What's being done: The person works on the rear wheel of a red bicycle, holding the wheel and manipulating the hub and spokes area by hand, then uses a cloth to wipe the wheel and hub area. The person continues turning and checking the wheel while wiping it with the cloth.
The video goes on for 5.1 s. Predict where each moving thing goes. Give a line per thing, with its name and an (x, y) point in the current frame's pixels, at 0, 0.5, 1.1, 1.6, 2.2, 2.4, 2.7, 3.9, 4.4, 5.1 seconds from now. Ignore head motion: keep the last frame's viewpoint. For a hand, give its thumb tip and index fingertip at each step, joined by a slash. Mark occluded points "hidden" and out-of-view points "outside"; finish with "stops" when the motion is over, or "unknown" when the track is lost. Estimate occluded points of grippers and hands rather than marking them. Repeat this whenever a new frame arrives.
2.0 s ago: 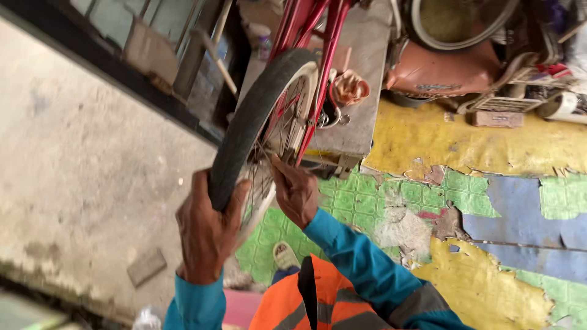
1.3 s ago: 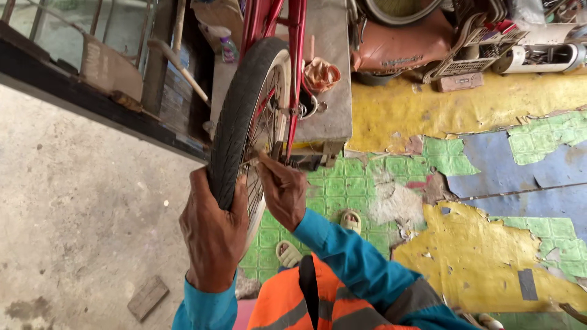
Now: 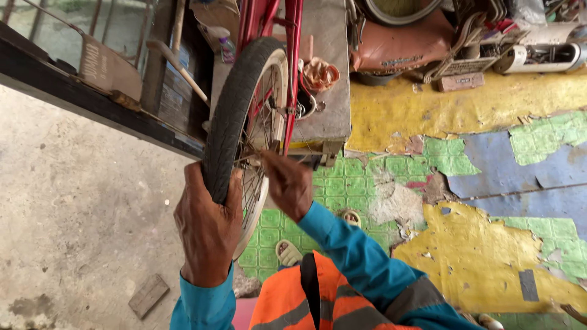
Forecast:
bicycle wheel with black tire and white rim: (246, 143) (239, 151) (239, 144) (227, 148) (221, 155) (219, 159) (217, 166) (211, 173) (206, 180) (191, 185)
small thin brush: (251, 156) (241, 164) (244, 157) (237, 160) (229, 167) (231, 168) (232, 173) (228, 180) (227, 182) (217, 184)
left hand: (239, 174)/(214, 175) (234, 179)/(209, 180) (234, 173)/(211, 171) (222, 174)/(198, 174) (214, 183)/(190, 181) (213, 186)/(189, 184) (212, 196)/(187, 195) (204, 204)/(178, 202) (198, 210)/(174, 210) (185, 221)/(159, 219)
right hand: (267, 161)/(264, 149) (258, 165)/(257, 154) (259, 156)/(255, 149) (250, 163)/(247, 154) (241, 170)/(242, 160) (243, 173)/(243, 163) (240, 178)/(241, 167) (238, 185)/(239, 173) (236, 189)/(236, 177) (226, 188)/(222, 182)

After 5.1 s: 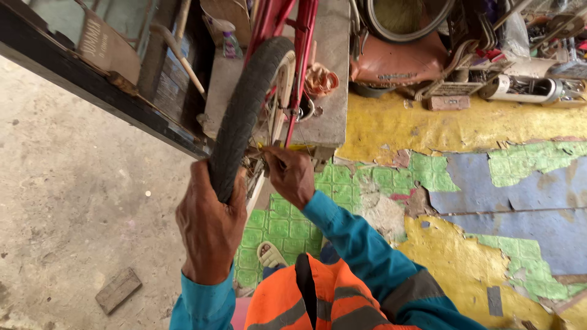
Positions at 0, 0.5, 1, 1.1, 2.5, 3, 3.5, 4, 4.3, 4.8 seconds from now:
bicycle wheel with black tire and white rim: (252, 138) (234, 145) (241, 151) (243, 151) (262, 169) (270, 165) (271, 166) (257, 172) (264, 170) (259, 171)
small thin brush: (258, 149) (268, 162) (262, 185) (263, 185) (274, 200) (272, 211) (271, 214) (257, 222) (257, 224) (252, 224)
left hand: (244, 173)/(218, 168) (223, 193)/(200, 190) (240, 220)/(210, 213) (236, 220)/(216, 222) (256, 259)/(246, 253) (260, 245)/(252, 239) (262, 243)/(255, 240) (248, 242)/(240, 242) (255, 239)/(248, 239) (250, 241)/(243, 242)
right hand: (267, 154)/(263, 148) (276, 164)/(269, 161) (270, 187)/(263, 183) (271, 190)/(264, 184) (273, 208)/(276, 199) (275, 217)/(275, 208) (279, 223)/(272, 213) (269, 227)/(260, 215) (274, 230)/(263, 218) (271, 232)/(257, 218)

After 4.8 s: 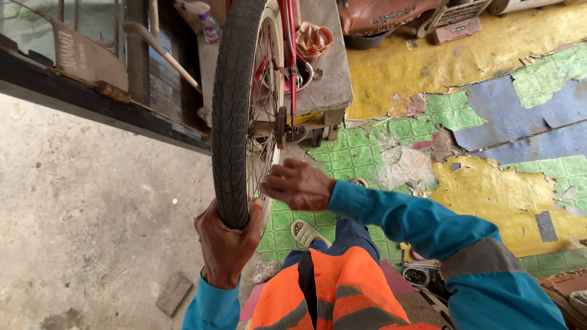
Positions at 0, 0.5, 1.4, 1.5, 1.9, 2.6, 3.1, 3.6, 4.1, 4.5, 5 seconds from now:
bicycle wheel with black tire and white rim: (247, 117) (234, 124) (253, 123) (247, 123) (235, 136) (237, 143) (239, 144) (235, 145) (242, 147) (237, 148) (236, 149)
small thin brush: (260, 189) (252, 197) (265, 171) (252, 196) (255, 187) (272, 187) (262, 185) (269, 198) (261, 192) (249, 211) (264, 176)
left hand: (257, 202)/(250, 206) (243, 205)/(235, 212) (255, 202)/(247, 207) (251, 208)/(242, 213) (241, 219)/(231, 225) (245, 220)/(236, 226) (246, 205)/(235, 215) (246, 194)/(229, 212) (247, 207)/(209, 189) (238, 196)/(220, 197) (238, 190)/(221, 194)
right hand: (285, 193)/(265, 180) (274, 199)/(252, 189) (274, 174)/(266, 176) (264, 189)/(259, 192) (267, 182)/(261, 185) (276, 198)/(269, 189) (273, 198)/(258, 187) (281, 206)/(268, 199) (274, 205)/(260, 190) (271, 213)/(253, 202) (278, 188)/(268, 179)

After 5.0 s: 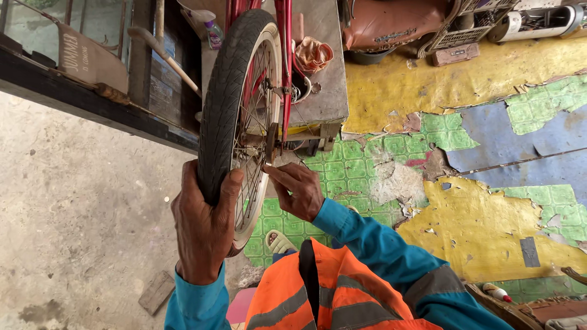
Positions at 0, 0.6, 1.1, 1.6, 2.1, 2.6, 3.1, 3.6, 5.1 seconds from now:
bicycle wheel with black tire and white rim: (239, 131) (236, 132) (241, 132) (239, 133) (240, 134) (235, 133) (236, 133) (228, 138) (229, 135)
small thin brush: (263, 166) (269, 168) (262, 186) (261, 172) (256, 193) (248, 155) (248, 152) (240, 139) (248, 145)
left hand: (238, 171)/(220, 175) (237, 171)/(220, 172) (241, 163)/(222, 167) (239, 163)/(220, 166) (237, 162)/(220, 169) (229, 184)/(214, 184) (228, 212)/(217, 203) (217, 203)/(190, 179) (227, 196)/(203, 197)
right hand: (276, 179)/(267, 169) (275, 178)/(270, 168) (268, 196)/(259, 183) (263, 183)/(259, 171) (263, 198)/(256, 189) (253, 166)/(247, 149) (254, 170)/(246, 156) (253, 152)/(246, 136) (254, 160)/(246, 143)

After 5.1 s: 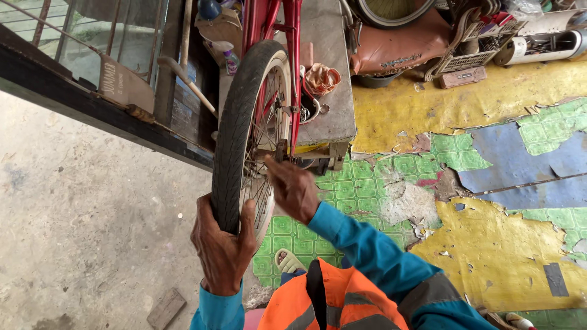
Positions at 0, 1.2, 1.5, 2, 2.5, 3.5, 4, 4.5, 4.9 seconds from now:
small thin brush: (266, 159) (264, 164) (258, 166) (256, 169) (258, 156) (269, 159) (263, 155) hidden hidden
left hand: (248, 202)/(227, 202) (249, 210)/(228, 212) (248, 210)/(228, 210) (251, 218)/(223, 211) (249, 205)/(224, 200) (248, 211)/(227, 204) (234, 216)/(223, 189) (232, 216)/(236, 198) (228, 233)/(230, 198)
right hand: (271, 172)/(265, 157) (275, 172)/(266, 158) (269, 177)/(261, 162) (270, 181)/(260, 167) (267, 174)/(261, 158) (277, 167)/(272, 158) (273, 162)/(263, 149) (250, 193)/(245, 164) (259, 164)/(261, 130)

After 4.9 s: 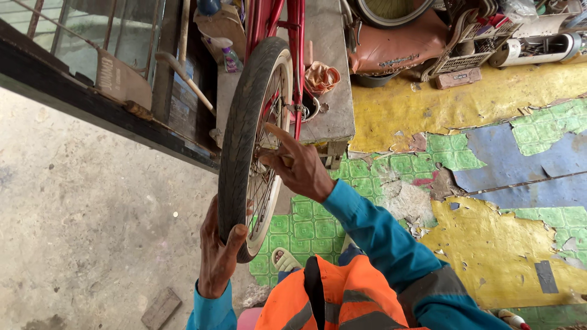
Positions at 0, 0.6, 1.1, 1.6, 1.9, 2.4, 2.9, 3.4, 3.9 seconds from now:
small thin brush: hidden hidden (285, 150) (281, 148) (282, 148) (271, 158) (260, 213) (252, 229) (256, 227)
left hand: (241, 229)/(239, 194) (254, 210)/(239, 189) (264, 214)/(248, 191) (262, 220)/(251, 194) (262, 218)/(252, 197) (261, 222)/(247, 200) (257, 237)/(244, 232) (255, 249)/(242, 241) (255, 248)/(245, 239)
right hand: (268, 159)/(270, 124) (263, 178)/(262, 147) (286, 161)/(290, 135) (263, 148)/(265, 114) (264, 149)/(265, 117) (275, 170)/(275, 159) (259, 204)/(256, 211) (255, 209)/(256, 214) (258, 212)/(258, 217)

